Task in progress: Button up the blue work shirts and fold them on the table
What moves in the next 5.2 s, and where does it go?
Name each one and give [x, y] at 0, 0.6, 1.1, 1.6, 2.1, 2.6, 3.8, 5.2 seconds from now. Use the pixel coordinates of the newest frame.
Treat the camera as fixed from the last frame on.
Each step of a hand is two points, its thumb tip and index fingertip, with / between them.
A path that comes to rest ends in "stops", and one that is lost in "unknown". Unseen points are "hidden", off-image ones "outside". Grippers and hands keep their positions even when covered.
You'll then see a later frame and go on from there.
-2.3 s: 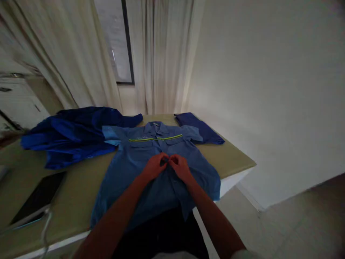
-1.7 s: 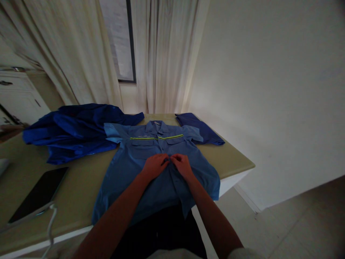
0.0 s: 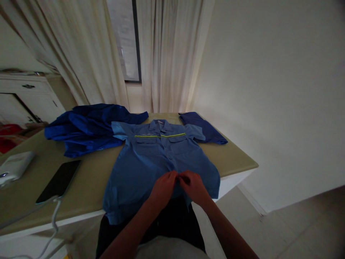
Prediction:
left hand: [174, 178]/[177, 180] [171, 178]/[174, 176] [173, 175]/[173, 173] [171, 178]/[172, 173] [171, 176]/[172, 175] [171, 175]/[171, 172] [174, 178]/[175, 174] [171, 179]/[174, 175]

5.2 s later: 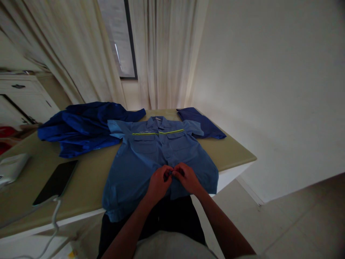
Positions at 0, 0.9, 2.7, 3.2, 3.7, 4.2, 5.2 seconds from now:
light blue work shirt with thin yellow stripe: [161, 158] [161, 156] [159, 153] [159, 151] [159, 156] [158, 160] [160, 161]
left hand: [170, 176]/[173, 172] [155, 133]/[155, 129] [136, 132]/[136, 129] [149, 123]/[149, 122] [132, 124]/[131, 122] [116, 127]/[109, 127] [129, 133]/[128, 134]
right hand: [173, 172]/[174, 173] [168, 125]/[168, 122] [184, 129]/[182, 125] [171, 125]/[171, 122] [148, 136]/[149, 128] [143, 142]/[141, 135] [150, 129]/[154, 134]

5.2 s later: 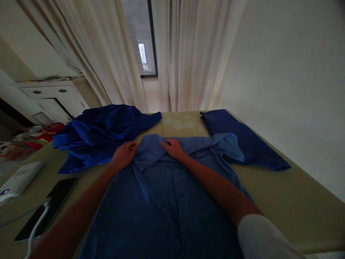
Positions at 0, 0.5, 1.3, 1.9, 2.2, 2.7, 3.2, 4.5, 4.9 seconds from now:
left hand: [137, 146]/[137, 145] [143, 142]/[141, 139] [131, 153]/[132, 153] [143, 133]/[142, 136] [159, 136]/[159, 130] [209, 160]/[209, 149] [209, 162]/[208, 158] [184, 140]/[183, 133] [188, 143]/[185, 134]
right hand: [162, 142]/[167, 148] [166, 144]/[163, 139] [166, 147]/[159, 145] [174, 127]/[174, 123] [220, 133]/[228, 130] [224, 142]/[236, 139] [213, 138]/[210, 133] [203, 158]/[201, 143] [196, 157]/[198, 144]

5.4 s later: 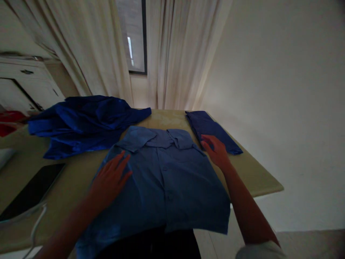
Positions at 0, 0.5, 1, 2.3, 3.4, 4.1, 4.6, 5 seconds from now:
light blue work shirt with thin yellow stripe: [161, 180] [161, 180] [157, 184] [155, 175] [227, 149] [217, 137] stops
dark blue work shirt with wide reflective stripes: [92, 115] [92, 115] [92, 115] [92, 115] [92, 115] [96, 121] stops
right hand: [202, 143]/[200, 137] [231, 214]/[224, 217] [247, 191]/[232, 187] [189, 163]/[190, 148] [224, 114]/[220, 111] [175, 141]/[176, 136] stops

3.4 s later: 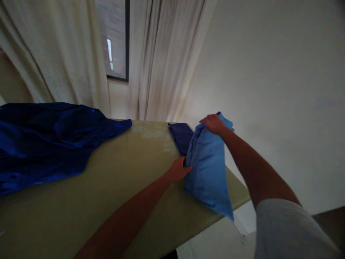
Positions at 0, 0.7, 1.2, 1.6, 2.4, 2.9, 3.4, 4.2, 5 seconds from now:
light blue work shirt with thin yellow stripe: [208, 162] [199, 151] stops
dark blue work shirt with wide reflective stripes: [62, 127] [53, 134] [52, 136] [52, 135] [97, 132] [169, 182] [151, 202] [146, 219] [139, 216]
left hand: [190, 170]/[188, 165] [80, 149]/[82, 149] [62, 150]/[64, 145] [35, 149]/[36, 148] [131, 149]/[138, 147] [143, 182]/[146, 167] [63, 176]/[73, 167] outside [100, 232]/[104, 205]
right hand: [204, 129]/[200, 126] [158, 156]/[159, 151] [158, 157]/[158, 151] [158, 157]/[159, 151] [161, 152]/[159, 149] unknown

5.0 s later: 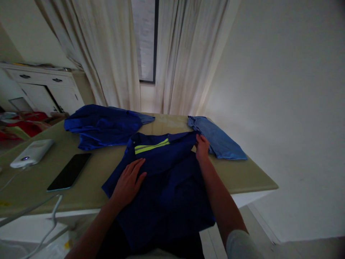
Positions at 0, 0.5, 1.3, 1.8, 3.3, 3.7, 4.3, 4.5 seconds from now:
dark blue work shirt with wide reflective stripes: [164, 183] [166, 185] [167, 156] [159, 169] [160, 167] [160, 170] [162, 175] [160, 171]
left hand: [145, 172]/[145, 159] [150, 181]/[153, 168] unknown
right hand: [195, 135]/[194, 140] [193, 144]/[195, 143] [337, 121]/outside [225, 101]/[225, 98] [209, 182]/[201, 165] [231, 211]/[216, 199] [161, 144]/[164, 140] [164, 139]/[164, 136]

